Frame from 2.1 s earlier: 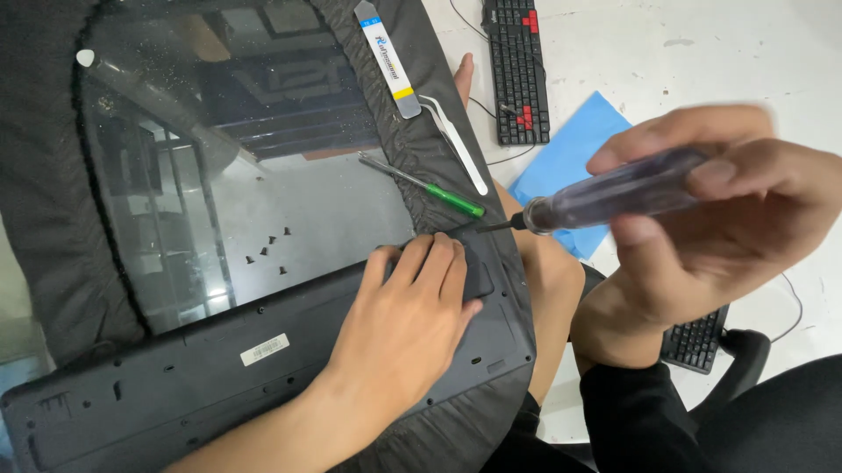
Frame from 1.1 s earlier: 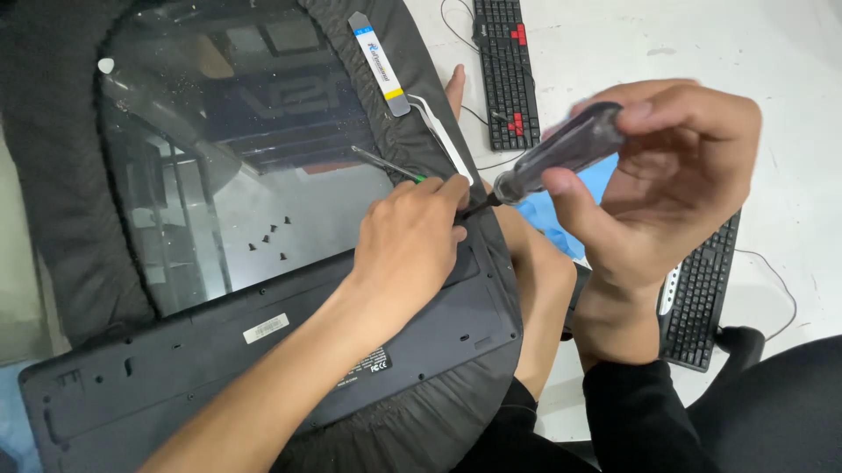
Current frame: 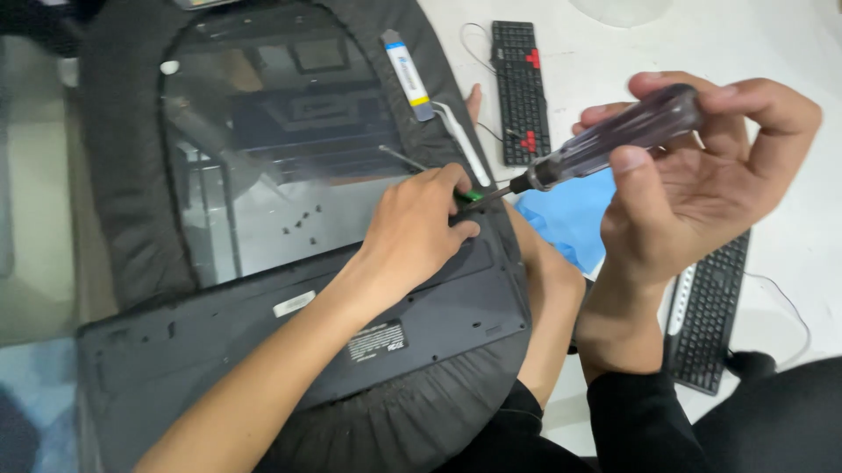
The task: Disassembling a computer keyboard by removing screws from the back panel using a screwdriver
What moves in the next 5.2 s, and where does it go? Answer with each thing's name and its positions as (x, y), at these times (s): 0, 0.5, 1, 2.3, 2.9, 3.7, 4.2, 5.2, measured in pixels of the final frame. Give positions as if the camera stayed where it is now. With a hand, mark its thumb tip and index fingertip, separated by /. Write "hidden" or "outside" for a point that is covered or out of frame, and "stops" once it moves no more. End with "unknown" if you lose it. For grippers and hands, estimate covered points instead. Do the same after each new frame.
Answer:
clear-handled screwdriver: (592, 150) (495, 139) (384, 143) (417, 237) (408, 224) (395, 230) (376, 232) (403, 239)
small black screw: (453, 219) (390, 191) hidden hidden hidden hidden hidden hidden
left hand: (469, 229)/(462, 196) (355, 209)/(377, 206) (328, 221)/(342, 202) (253, 386)/(225, 333) (95, 447)/(62, 426) (316, 417)/(300, 385) (299, 355)/(274, 295) (384, 255)/(401, 229)
right hand: (632, 134)/(712, 106) (527, 134)/(607, 93) (408, 115)/(464, 88) (437, 231)/(493, 195) (425, 217)/(475, 182) (392, 242)/(448, 207) (345, 240)/(418, 196) (344, 264)/(445, 223)

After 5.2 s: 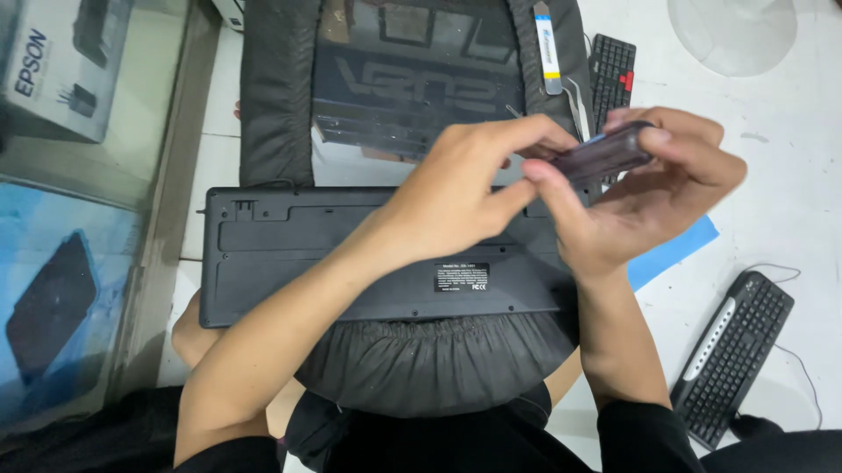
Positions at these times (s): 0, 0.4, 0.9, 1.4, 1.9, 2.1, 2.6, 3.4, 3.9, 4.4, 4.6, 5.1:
clear-handled screwdriver: (585, 160) (561, 148) (549, 172) (549, 159) (564, 151) (560, 149) (571, 146) (566, 152) (555, 156) (566, 158) (573, 162) (580, 160)
left hand: (543, 179)/(575, 156) (552, 179)/(569, 144) (543, 191)/(544, 166) (558, 181)/(540, 154) (544, 209)/(569, 129) (545, 176)/(558, 147) (552, 182)/(532, 151) (540, 174)/(577, 127) (551, 184)/(520, 157) (544, 182)/(575, 133) (561, 199)/(536, 153) (569, 194)/(577, 136)
right hand: (526, 169)/(659, 143) (559, 156)/(608, 119) (536, 171)/(582, 132) (541, 171)/(598, 105) (571, 156)/(635, 100) (562, 160)/(619, 118) (566, 139)/(626, 102) (588, 166)/(615, 114) (550, 163)/(631, 146) (593, 163)/(635, 125) (567, 156)/(655, 139) (571, 151)/(654, 144)

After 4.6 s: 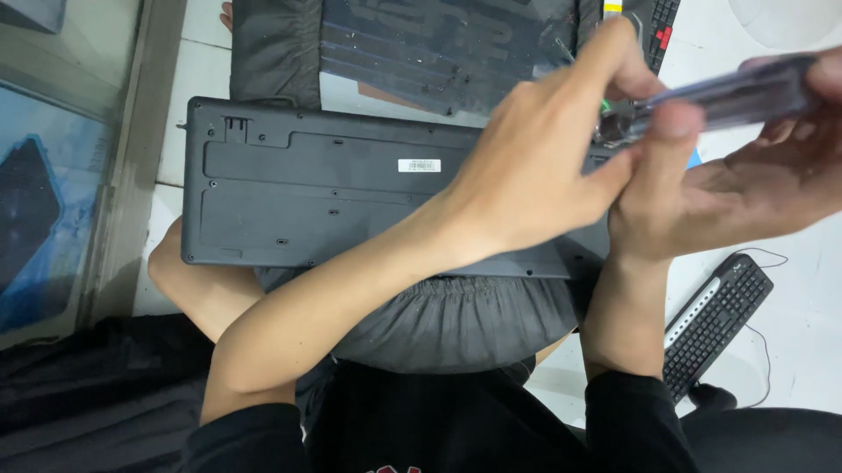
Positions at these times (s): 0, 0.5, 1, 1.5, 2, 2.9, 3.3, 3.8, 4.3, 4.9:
clear-handled screwdriver: (684, 108) (692, 107) (662, 111) (687, 114) (682, 112) (684, 111) (686, 107) (684, 105) (688, 106) (698, 102)
left hand: (646, 156)/(636, 91) (654, 151)/(688, 76) (637, 157)/(686, 58) (480, 171)/(491, 169) (480, 181)/(490, 173) (484, 184)/(489, 174) (480, 182)/(487, 173) stops
right hand: (677, 100)/(828, 85) (687, 93)/(831, 90) (696, 105)/(792, 63) (716, 111)/(819, 74) (722, 121)/(812, 48) (711, 106)/(802, 63) (711, 98)/(802, 54) (718, 91)/(804, 52) (721, 90)/(810, 50) (738, 88)/(819, 44)

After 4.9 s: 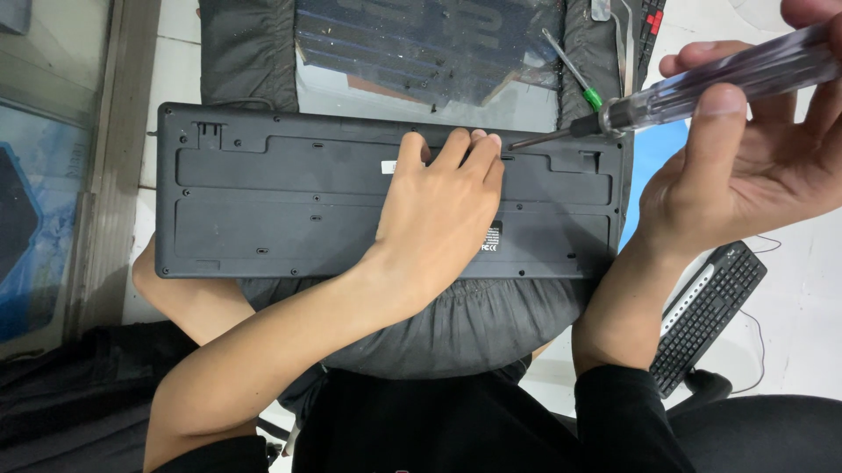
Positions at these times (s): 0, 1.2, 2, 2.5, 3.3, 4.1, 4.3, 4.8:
clear-handled screwdriver: (684, 95) (643, 76) (669, 107) (672, 98) (662, 105) (675, 113) (682, 109) (695, 114)
small black screw: (510, 147) (507, 148) (506, 148) (505, 148) (502, 144) (505, 137) (496, 130) (496, 124)
left hand: (460, 181)/(472, 168) (459, 185)/(466, 178) (464, 187)/(473, 173) (466, 189)/(473, 172) (466, 185)/(475, 167) (466, 183)/(475, 167) (480, 169)/(486, 148) (487, 125)/(491, 126)
right hand: (726, 79)/(811, 30) (649, 89)/(767, 54) (696, 107)/(812, 66) (712, 85)/(820, 59) (693, 100)/(797, 61) (701, 105)/(817, 122) (718, 95)/(838, 108) (745, 103)/(837, 107)

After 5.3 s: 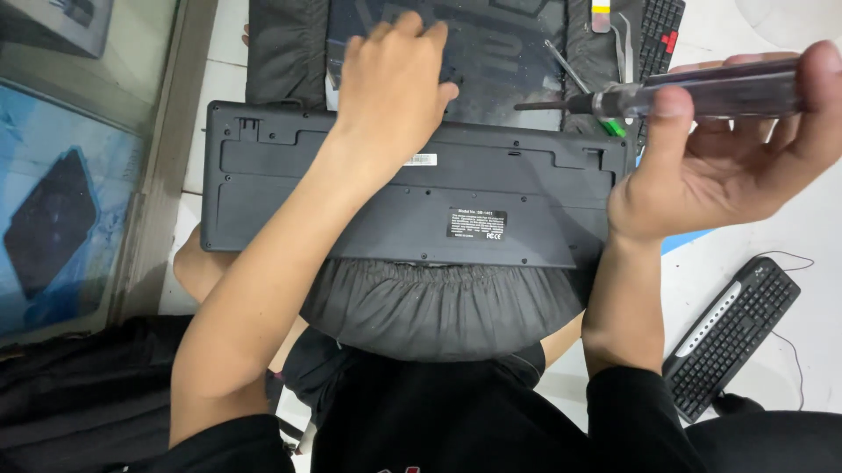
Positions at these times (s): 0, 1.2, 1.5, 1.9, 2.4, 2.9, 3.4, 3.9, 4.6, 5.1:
clear-handled screwdriver: (678, 96) (521, 133) (549, 155) (584, 168) (582, 220) (506, 237) (531, 303) (515, 290) (504, 256) (485, 287)
left hand: (449, 94)/(434, 42) (200, 211)/(178, 162) (221, 207)/(195, 168) (225, 210)/(198, 177) (240, 222)/(201, 185) (387, 260)/(389, 251) (384, 255)/(394, 254) (402, 293)/(407, 249) (478, 278)/(484, 235) (457, 303)/(470, 267)
right hand: (674, 83)/(821, 74) (525, 140)/(620, 79) (579, 126)/(624, 77) (641, 136)/(661, 75) (643, 232)/(684, 165) (516, 262)/(490, 214) (536, 337)/(538, 264) (471, 331)/(543, 243) (487, 256)/(573, 245) (438, 284)/(539, 293)

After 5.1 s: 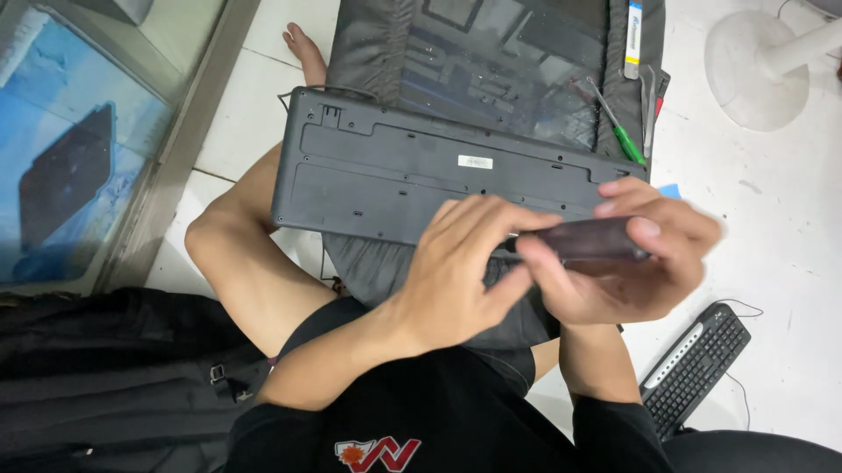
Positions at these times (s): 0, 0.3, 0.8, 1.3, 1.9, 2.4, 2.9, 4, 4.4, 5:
clear-handled screwdriver: (572, 240) (574, 252) (561, 245) (580, 264) (558, 248) (581, 235) (566, 230) (610, 225) (640, 220) (683, 194)
left hand: (534, 259)/(551, 228) (539, 279)/(570, 216) (534, 261)/(538, 229) (564, 276)/(544, 248) (565, 268)/(559, 229) (548, 256)/(566, 210) (552, 249)/(536, 222) (474, 241)/(473, 233) (477, 229)/(475, 230) (482, 82)/(479, 89)
right hand: (528, 237)/(641, 232) (570, 260)/(638, 252) (566, 268)/(630, 259) (551, 272)/(641, 228) (558, 266)/(636, 240) (585, 248)/(675, 227) (531, 258)/(639, 234) (619, 236)/(717, 230) (656, 228)/(750, 223) (718, 200)/(814, 210)

